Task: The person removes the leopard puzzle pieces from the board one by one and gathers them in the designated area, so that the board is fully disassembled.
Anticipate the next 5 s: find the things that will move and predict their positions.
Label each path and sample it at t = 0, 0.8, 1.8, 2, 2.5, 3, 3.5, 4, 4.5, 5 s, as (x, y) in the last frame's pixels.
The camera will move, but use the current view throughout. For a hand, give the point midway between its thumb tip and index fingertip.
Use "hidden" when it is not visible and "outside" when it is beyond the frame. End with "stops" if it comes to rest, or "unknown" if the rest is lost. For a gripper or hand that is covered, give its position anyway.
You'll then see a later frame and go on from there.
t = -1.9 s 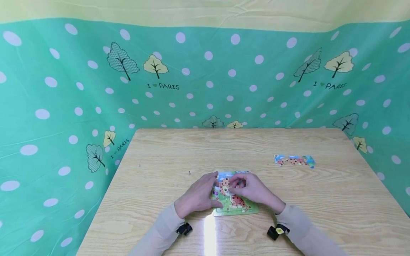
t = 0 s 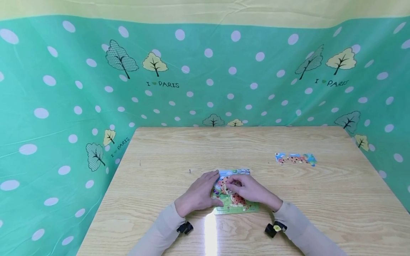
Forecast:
puzzle piece with leopard cheek and grass: (222, 186) (225, 185) (243, 180) (246, 179) (251, 177) (259, 174) (269, 172) (276, 170) (282, 169) (284, 170)
right hand: (225, 189) (227, 185) (243, 176) (247, 174) (253, 172) (262, 170) (273, 167) (280, 165) (287, 164) (288, 165)

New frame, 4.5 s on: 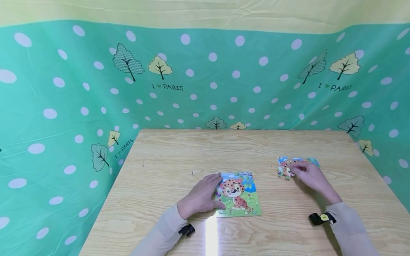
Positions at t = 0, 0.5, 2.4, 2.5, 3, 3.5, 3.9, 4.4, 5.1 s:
right hand: (289, 167) (291, 168) (259, 176) (256, 178) (243, 188) (233, 191) stops

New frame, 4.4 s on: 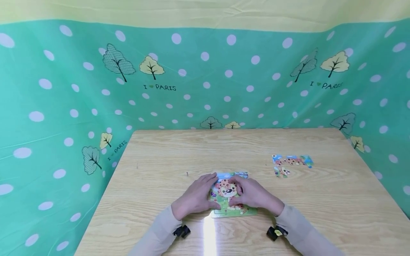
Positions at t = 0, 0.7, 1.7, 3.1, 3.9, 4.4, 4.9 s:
puzzle piece with leopard nose: (231, 192) (232, 191) (235, 187) (260, 178) (274, 175) (282, 172) (294, 172)
right hand: (226, 194) (227, 192) (234, 179) (261, 168) (275, 164) (284, 161) (297, 160)

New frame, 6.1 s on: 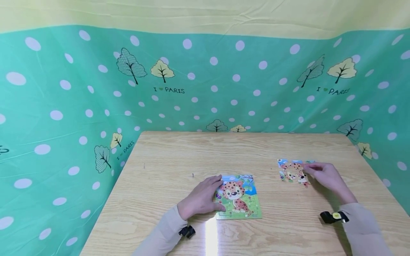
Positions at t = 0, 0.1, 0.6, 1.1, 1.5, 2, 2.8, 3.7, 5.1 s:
green and blue puzzle edge piece: (250, 195) (250, 195) (250, 195) (250, 195) (250, 195) (250, 195) (250, 193) (250, 191) (265, 185)
right hand: (305, 167) (305, 167) (287, 168) (266, 176) (252, 184) (240, 194) (240, 196) (241, 194) (263, 179)

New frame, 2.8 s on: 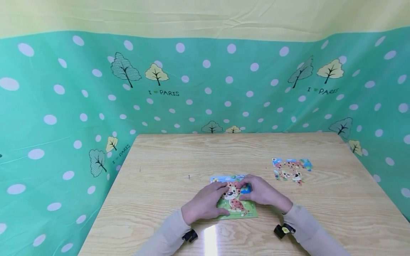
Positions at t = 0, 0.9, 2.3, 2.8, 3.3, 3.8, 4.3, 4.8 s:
green and blue puzzle edge piece: (245, 192) (245, 190) (260, 184) (270, 180) (281, 175) (292, 173) (303, 171) (311, 173)
right hand: (236, 196) (237, 194) (258, 178) (271, 171) (283, 168) (295, 165) (306, 165) (318, 167)

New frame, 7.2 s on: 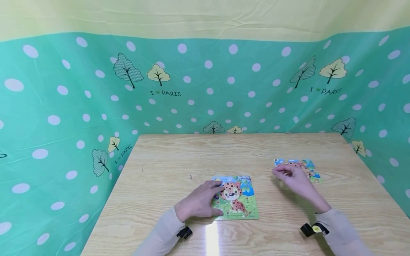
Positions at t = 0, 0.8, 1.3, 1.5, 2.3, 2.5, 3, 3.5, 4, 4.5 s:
green grass puzzle corner piece: (224, 210) (224, 210) (224, 210) (224, 210) (223, 208) (223, 208) (223, 207) (223, 207) (226, 204) (236, 198)
right hand: (272, 172) (257, 181) (242, 192) (234, 198) (221, 212) (222, 212) (222, 212) (223, 211) (226, 202) (237, 195)

